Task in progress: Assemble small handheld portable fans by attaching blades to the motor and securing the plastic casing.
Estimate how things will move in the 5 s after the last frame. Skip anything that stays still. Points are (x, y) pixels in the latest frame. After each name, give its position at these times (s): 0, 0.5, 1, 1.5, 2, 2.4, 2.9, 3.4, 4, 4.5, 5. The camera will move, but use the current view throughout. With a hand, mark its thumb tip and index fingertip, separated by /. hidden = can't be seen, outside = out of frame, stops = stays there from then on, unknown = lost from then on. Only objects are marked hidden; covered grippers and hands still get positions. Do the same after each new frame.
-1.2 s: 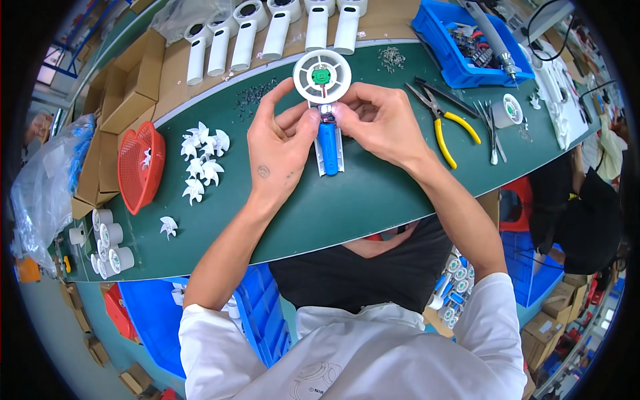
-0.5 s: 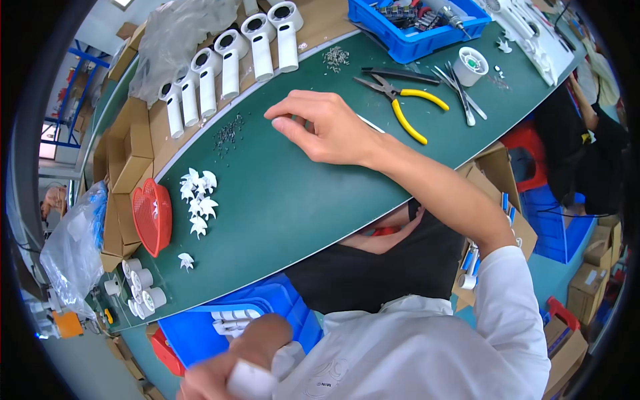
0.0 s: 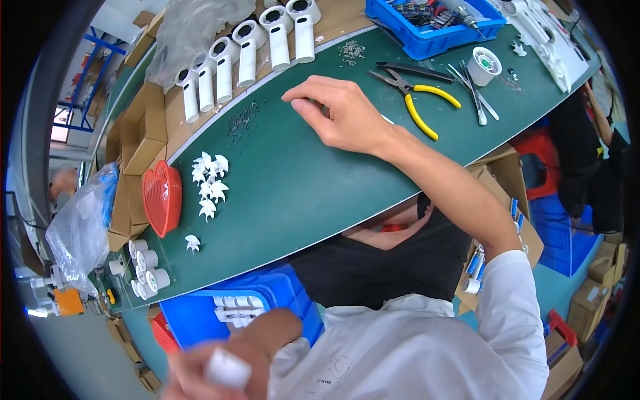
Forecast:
white handheld fan assembly with blue battery: (227, 370) (216, 383) (183, 324) (254, 379) (243, 351) (279, 106) (284, 117) (277, 116) (278, 116) (281, 116) (270, 116)
left hand: outside outside outside/(158, 389) outside outside (294, 120)/(285, 100) (281, 128)/(288, 107) (276, 127)/(281, 106) (278, 128)/(280, 107) (280, 127)/(284, 108) (285, 130)/(283, 108)
right hand: (299, 104)/(289, 99) (301, 101)/(291, 95) (301, 100)/(292, 93) (303, 102)/(292, 95) (300, 102)/(290, 94) (303, 98)/(295, 94) (299, 120)/(297, 109) (304, 125)/(295, 113) (307, 130)/(291, 121) (311, 130)/(296, 124) (327, 107)/(326, 99)

